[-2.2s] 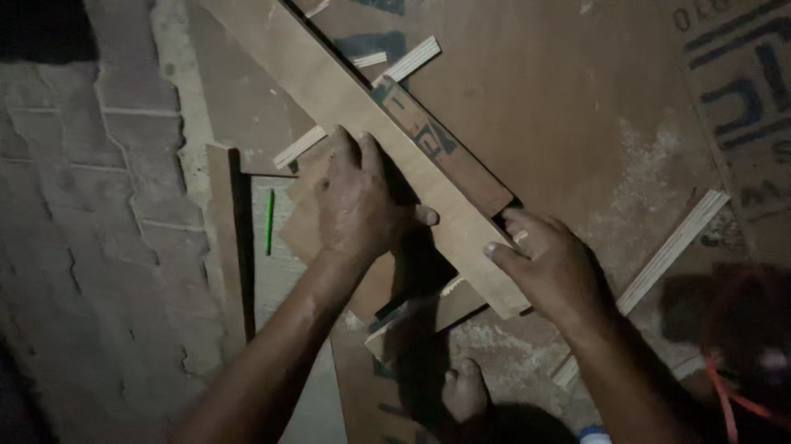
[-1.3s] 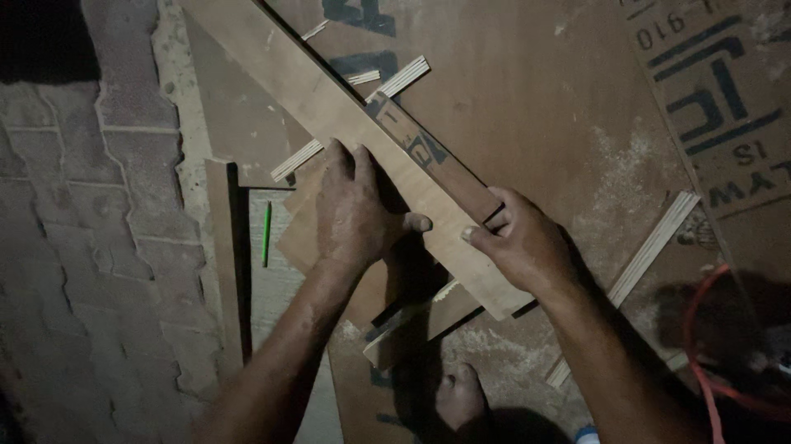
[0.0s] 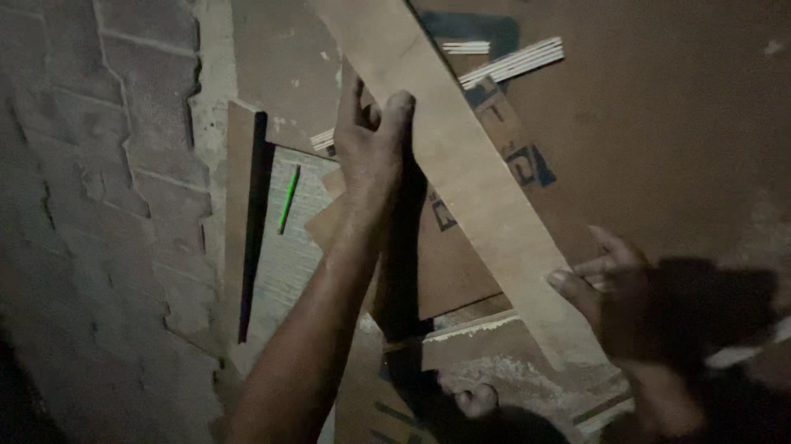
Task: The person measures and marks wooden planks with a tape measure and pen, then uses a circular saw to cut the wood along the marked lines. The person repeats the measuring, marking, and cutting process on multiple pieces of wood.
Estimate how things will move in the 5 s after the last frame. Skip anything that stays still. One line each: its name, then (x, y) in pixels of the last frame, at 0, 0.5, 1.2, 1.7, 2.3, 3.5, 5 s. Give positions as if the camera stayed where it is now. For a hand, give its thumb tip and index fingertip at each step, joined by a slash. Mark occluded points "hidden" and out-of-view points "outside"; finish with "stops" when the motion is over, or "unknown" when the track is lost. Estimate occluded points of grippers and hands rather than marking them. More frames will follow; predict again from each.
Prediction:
wooden T-square guide: (430, 123) (440, 125) (437, 101) (436, 97) (427, 100) (461, 63) (476, 120)
left hand: (403, 100)/(362, 63) (407, 102)/(365, 67) (443, 129)/(410, 62) (478, 214)/(408, 100) (479, 211)/(413, 99) (523, 175)/(459, 87) (520, 214)/(465, 134)
right hand: (560, 279)/(603, 240) (557, 278)/(580, 260) (558, 262)/(597, 217) (550, 251)/(587, 202) (550, 249)/(587, 203) (567, 205)/(602, 158) unknown

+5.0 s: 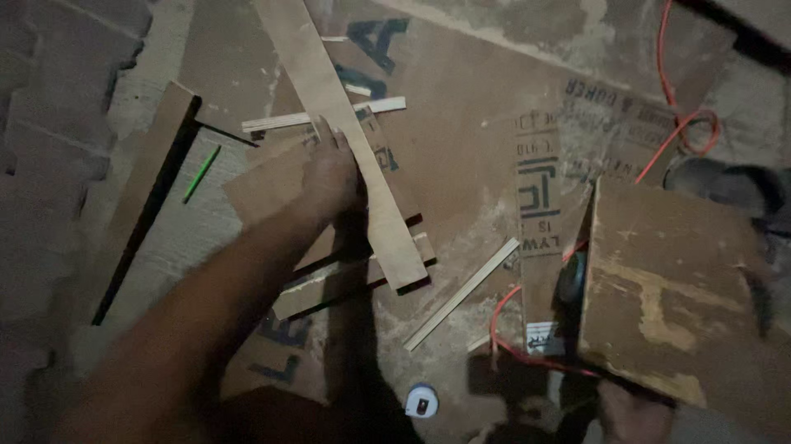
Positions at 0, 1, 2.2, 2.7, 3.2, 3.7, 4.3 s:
wooden T-square guide: (342, 123) (341, 112) (341, 118) (340, 120) (340, 122) (340, 117) (352, 137)
circular saw with plywood base: (661, 296) (509, 232) (499, 237) (498, 238) (493, 226) (510, 223) (561, 253)
left hand: (356, 189)/(334, 130) (352, 165)/(343, 127) (347, 165)/(337, 124) stops
right hand: (672, 348)/(663, 319) (527, 289)/(537, 270) (503, 308)/(510, 287) (498, 310)/(507, 287) (492, 294)/(502, 264) (518, 290)/(541, 274) (573, 327)/(594, 309)

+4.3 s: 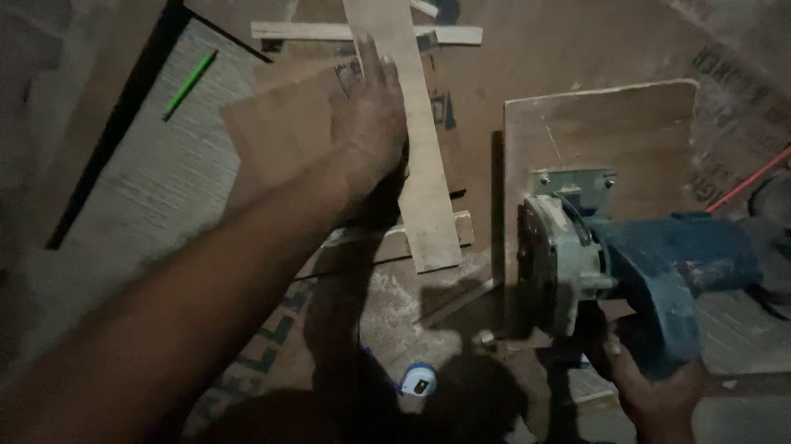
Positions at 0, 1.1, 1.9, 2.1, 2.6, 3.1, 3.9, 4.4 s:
wooden T-square guide: (402, 68) (399, 62) (396, 54) (394, 56) (393, 51) (392, 52) (388, 40) (397, 54)
circular saw with plywood base: (612, 247) (550, 229) (540, 208) (539, 202) (534, 176) (531, 100) (586, 35) (715, 277)
left hand: (389, 112)/(381, 55) (385, 114)/(379, 51) (382, 123)/(379, 52) (384, 120)/(379, 55) (384, 122)/(377, 56) (380, 119)/(378, 62) (395, 131)/(384, 64) (410, 160)/(390, 68)
right hand: (615, 340)/(645, 326) (545, 325)/(565, 290) (535, 310)/(560, 272) (530, 300)/(546, 273) (533, 267)/(550, 242) (520, 188)/(543, 158) (583, 115)/(620, 71) (768, 377)/(788, 346)

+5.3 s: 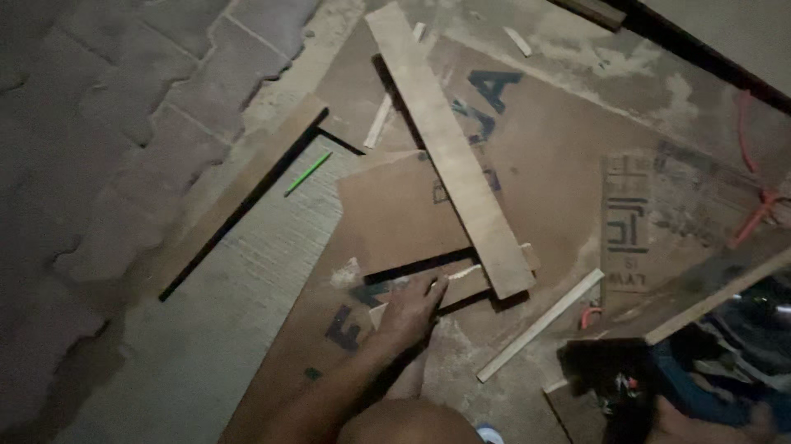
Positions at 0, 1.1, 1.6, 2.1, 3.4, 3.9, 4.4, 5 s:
wooden T-square guide: (450, 150) (225, 153) (230, 171) (214, 159) stops
circular saw with plywood base: (729, 339) (741, 336) (676, 295) (630, 303) (686, 257) stops
short printed plywood plank: (573, 414) (573, 414) (573, 414) (573, 414) (573, 414) outside (521, 403) (462, 292)
left hand: (433, 314)/(443, 276) (311, 272)/(293, 256) (312, 282)/(299, 272) (343, 282)/(336, 270) (387, 288)/(379, 273) (441, 330)/(444, 316) (486, 320)/(485, 297) (414, 231)/(426, 227)
right hand: (677, 364)/(661, 339) (744, 383)/(727, 345) (610, 346)/(587, 336) (570, 322)/(567, 319) (681, 430)/(668, 430) outside outside/(522, 415) (471, 360)/(503, 320)

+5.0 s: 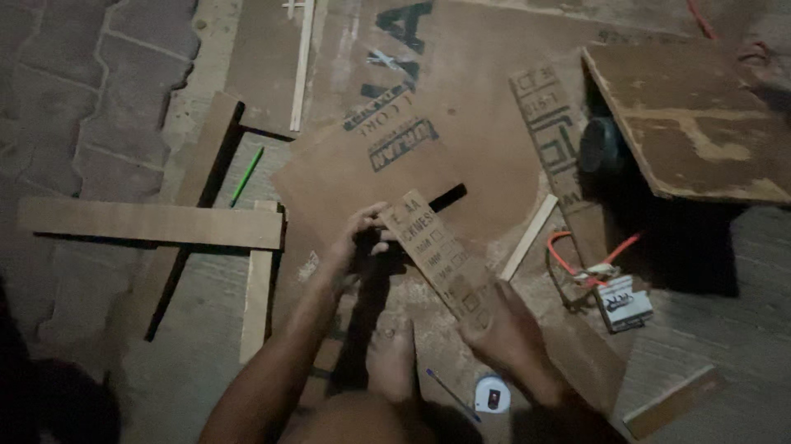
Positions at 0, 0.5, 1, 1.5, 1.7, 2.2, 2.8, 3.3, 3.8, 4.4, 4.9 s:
square plywood board: (365, 179) (365, 179) (365, 179) (380, 170) (392, 190) (395, 159) (426, 23) stops
short printed plywood plank: (442, 261) (418, 234) (404, 177) (404, 177) (423, 185) (455, 182) (505, 257) (487, 249) (450, 222) (440, 220) (444, 213)
plywood offcut block: hidden hidden hidden (318, 133) (318, 133) (318, 133) (380, 109) (423, 201) hidden hidden hidden
small wooden block: hidden hidden hidden hidden hidden hidden (457, 202) (457, 202) (457, 202) (469, 214) (479, 234)
left hand: (369, 219)/(385, 208) (355, 212)/(358, 204) (312, 249)/(300, 246) (332, 191)/(306, 172) (344, 222)/(327, 215) (343, 199)/(347, 201) (368, 153)/(351, 111) (439, 259)/(402, 215) (425, 242)/(414, 231) (435, 255)/(414, 223) (445, 273)/(409, 215)
right hand: (467, 328)/(491, 278) (456, 275)/(455, 220) (447, 212)/(461, 185) (427, 209)/(454, 196) (415, 225)/(459, 199) (459, 239)/(484, 223) (497, 305)/(526, 272) (482, 301)/(514, 265) (439, 279)/(469, 248) (450, 262)/(472, 222) (471, 271)/(487, 233)

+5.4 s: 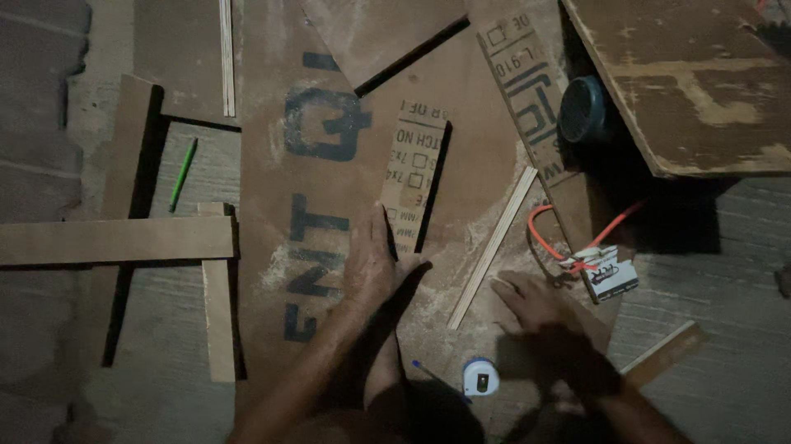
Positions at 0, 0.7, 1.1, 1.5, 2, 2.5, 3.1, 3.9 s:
short printed plywood plank: (412, 187) (400, 180) (403, 205) stops
blue and white tape measure: (480, 377) (480, 377) (475, 385) (427, 349) (406, 347) (388, 337) (349, 338) (336, 264)
left hand: (426, 266)/(373, 204) (420, 264)/(370, 207) (365, 282)/(352, 260) (429, 385)/(428, 325) (418, 374)/(422, 322) (406, 357)/(401, 317) (345, 362)/(363, 334) (351, 267)/(352, 263)
right hand: (502, 323)/(496, 283) (534, 351)/(511, 323) (486, 404)/(462, 382) (425, 357)/(431, 330) (430, 335)/(423, 330) (415, 325)/(410, 319) (407, 330)/(405, 333) (399, 286)/(411, 267)

